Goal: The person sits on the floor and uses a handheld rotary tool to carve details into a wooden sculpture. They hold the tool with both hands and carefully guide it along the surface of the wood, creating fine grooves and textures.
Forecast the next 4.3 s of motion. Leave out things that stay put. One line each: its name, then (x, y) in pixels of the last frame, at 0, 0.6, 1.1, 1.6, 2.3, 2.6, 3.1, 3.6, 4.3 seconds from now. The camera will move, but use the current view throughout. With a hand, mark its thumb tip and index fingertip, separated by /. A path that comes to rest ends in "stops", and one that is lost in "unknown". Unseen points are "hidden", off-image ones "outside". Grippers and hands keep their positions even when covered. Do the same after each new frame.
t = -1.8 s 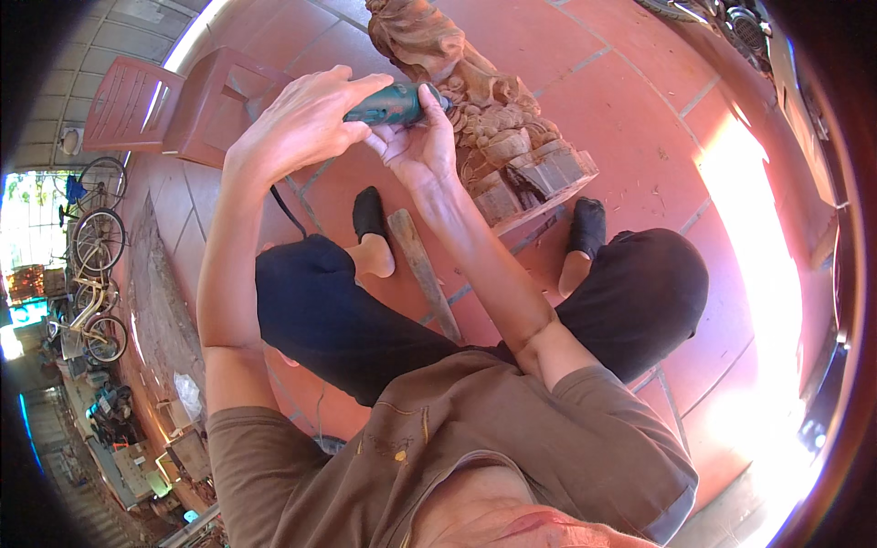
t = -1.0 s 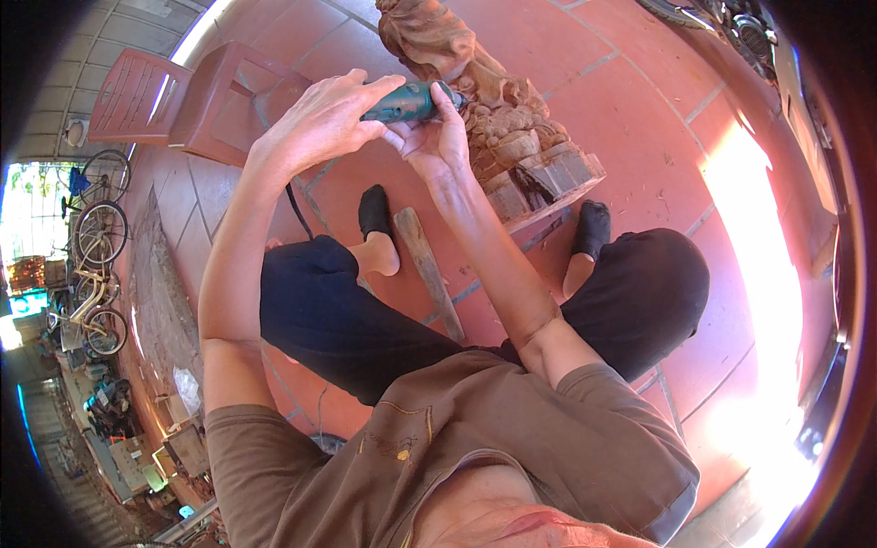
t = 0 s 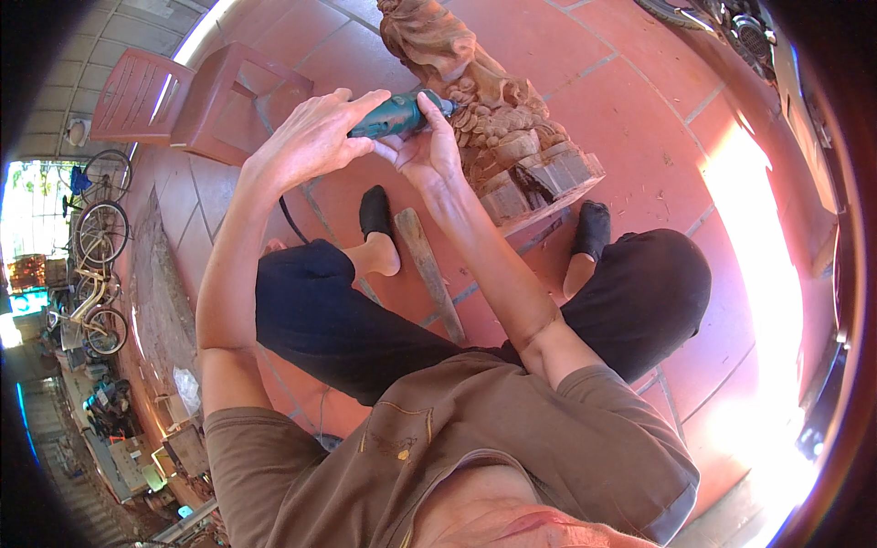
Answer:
teal corded rotary tool: (391, 116) (391, 143) (396, 158) (394, 166) (391, 169) (389, 164) (395, 154) (396, 158) (392, 166)
left hand: (364, 141)/(380, 93) (358, 178)/(381, 119) (370, 200)/(378, 144) (373, 208)/(379, 157) (371, 213)/(375, 162) (370, 207)/(376, 154) (368, 190)/(378, 139) (371, 201)/(380, 142) (367, 209)/(374, 151)
right hand: (422, 94)/(402, 100) (406, 119)/(393, 126) (404, 138)/(402, 146) (399, 145)/(401, 152) (394, 149)/(396, 158) (395, 145)/(398, 151) (409, 127)/(402, 138) (411, 133)/(403, 143) (405, 141)/(399, 150)

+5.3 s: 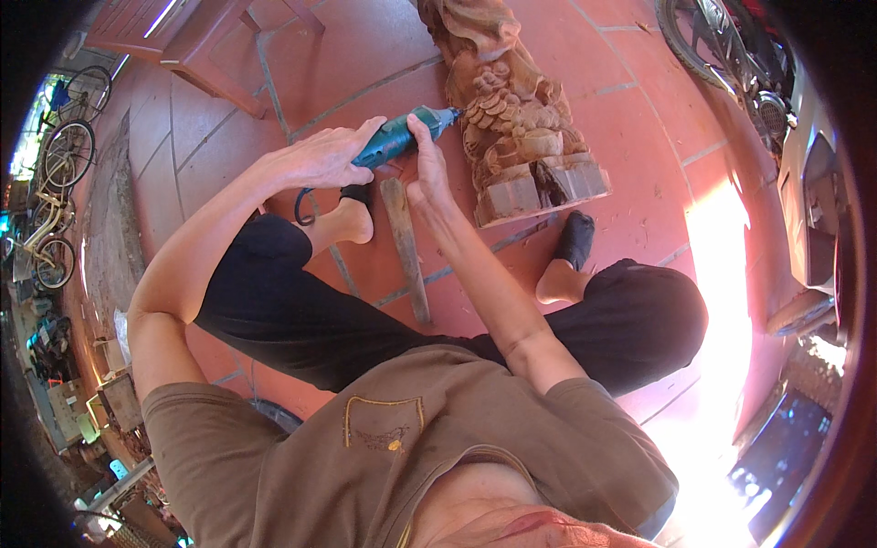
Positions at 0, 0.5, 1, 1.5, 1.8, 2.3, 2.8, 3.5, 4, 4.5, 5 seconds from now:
teal corded rotary tool: (396, 137) (400, 132) (401, 133) (417, 119) (423, 118) (426, 125) (413, 135) (402, 140) (413, 132) (404, 139) (421, 125)
left hand: (364, 175)/(380, 118) (366, 171)/(384, 114) (367, 173)/(386, 112) (377, 157)/(400, 96) (382, 155)/(408, 94) (382, 163)/(409, 100) (374, 173)/(401, 107) (365, 179)/(388, 114) (372, 173)/(398, 108) (365, 178)/(392, 113) (378, 165)/(408, 99)
right hand: (413, 117)/(402, 124) (419, 112)/(407, 120) (422, 110)/(408, 119) (442, 97)/(424, 105) (448, 96)/(427, 104) (453, 103)/(426, 109) (440, 112)/(419, 118) (428, 117)/(410, 124) (438, 110)/(418, 118) (432, 114)/(412, 121) (450, 103)/(429, 110)

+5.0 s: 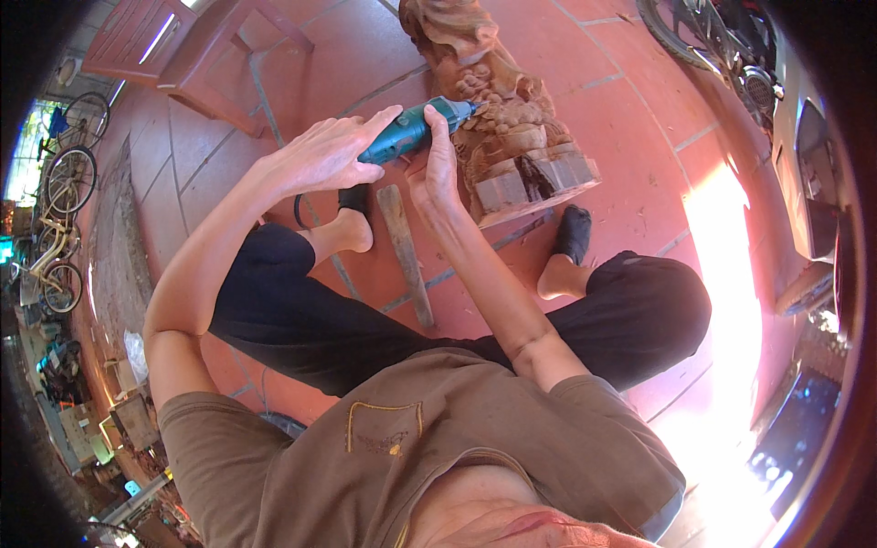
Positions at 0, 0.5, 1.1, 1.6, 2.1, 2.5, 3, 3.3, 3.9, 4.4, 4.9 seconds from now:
teal corded rotary tool: (408, 130) (417, 124) (406, 129) (412, 128) (409, 119) (425, 107) (433, 108) (427, 112) (411, 118) (414, 123) (405, 133)
left hand: (370, 172)/(394, 107) (376, 161)/(403, 99) (370, 162)/(394, 104) (373, 163)/(398, 103) (372, 153)/(398, 94) (392, 139)/(409, 87) (398, 139)/(424, 83) (390, 141)/(416, 85) (380, 149)/(402, 94) (378, 156)/(399, 100) (369, 168)/(392, 109)
right hand: (434, 108)/(415, 117) (441, 104)/(422, 111) (432, 107)/(415, 117) (437, 106)/(419, 114) (438, 96)/(417, 104) (455, 86)/(430, 93) (464, 90)/(439, 91) (460, 93)/(431, 98) (446, 96)/(417, 103) (445, 100)/(416, 110) (438, 111)/(409, 119)

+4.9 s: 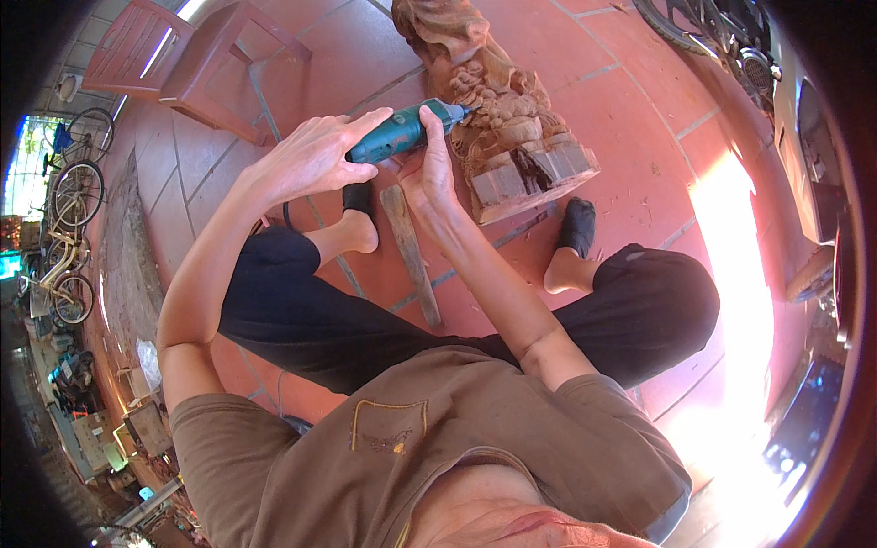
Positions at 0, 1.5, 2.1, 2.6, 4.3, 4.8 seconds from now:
teal corded rotary tool: (399, 133) (390, 145) (397, 153) (393, 159) stops
left hand: (364, 168)/(384, 109) (357, 184)/(372, 124) (363, 195)/(376, 133) (362, 202)/(374, 139) (369, 199)/(373, 142) (362, 203)/(369, 145)
right hand: (430, 109)/(404, 119) (419, 120)/(398, 131) (419, 129)/(402, 139) (416, 134)/(399, 144) (413, 131)/(399, 141) (408, 134)/(394, 145)

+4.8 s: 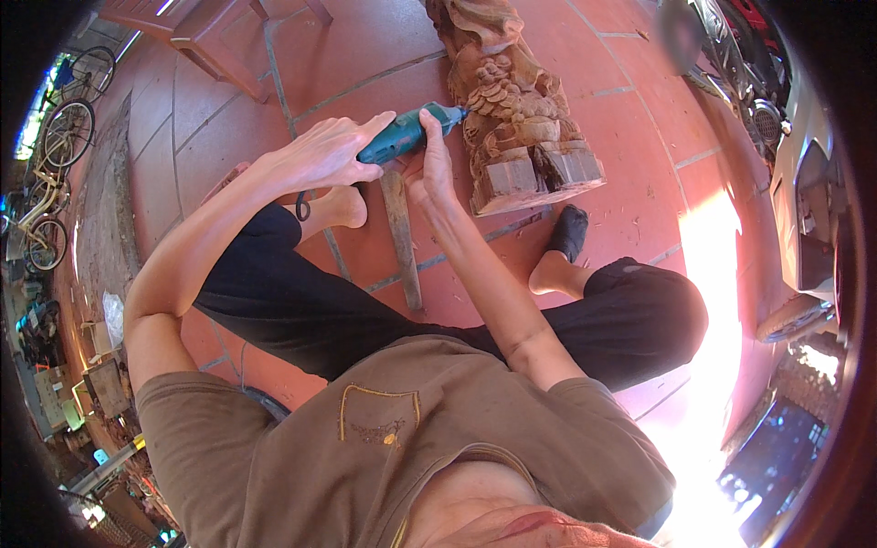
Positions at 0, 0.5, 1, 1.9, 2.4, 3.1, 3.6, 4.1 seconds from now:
left hand: (370, 172)/(387, 115) (375, 167)/(390, 109) (379, 166)/(393, 109) (371, 174)/(386, 119) (370, 170)/(382, 113) (381, 157)/(392, 103) stops

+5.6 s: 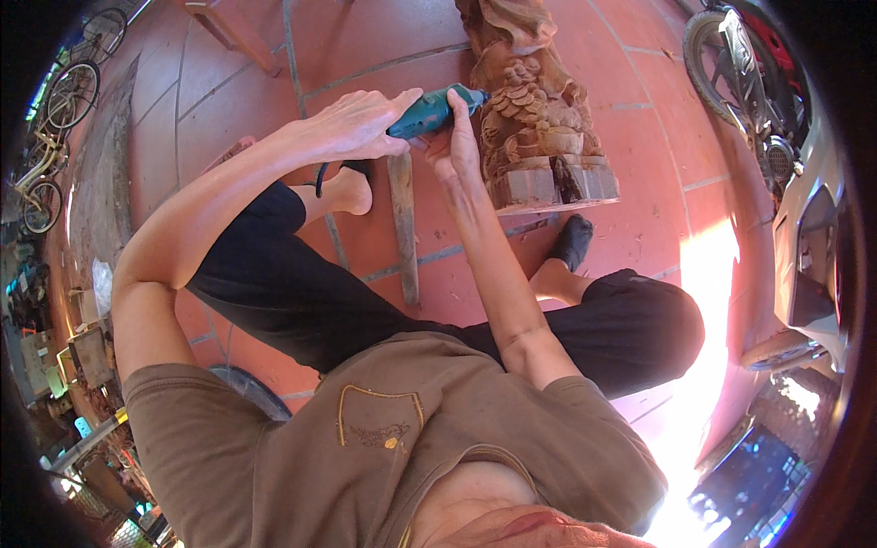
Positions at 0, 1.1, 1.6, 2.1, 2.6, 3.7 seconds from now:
teal corded rotary tool: (430, 112) (424, 122) (464, 86) (506, 100) (497, 110) (494, 126)
left hand: (398, 145)/(413, 90) (398, 155)/(410, 99) (433, 123)/(451, 58) (497, 152)/(527, 59) (489, 150)/(523, 76) (454, 160)/(509, 91)
right hand: (454, 92)/(436, 98) (446, 102)/(429, 104) (467, 68)/(460, 67) (534, 71)/(508, 62) (535, 87)/(514, 77) (518, 113)/(497, 98)

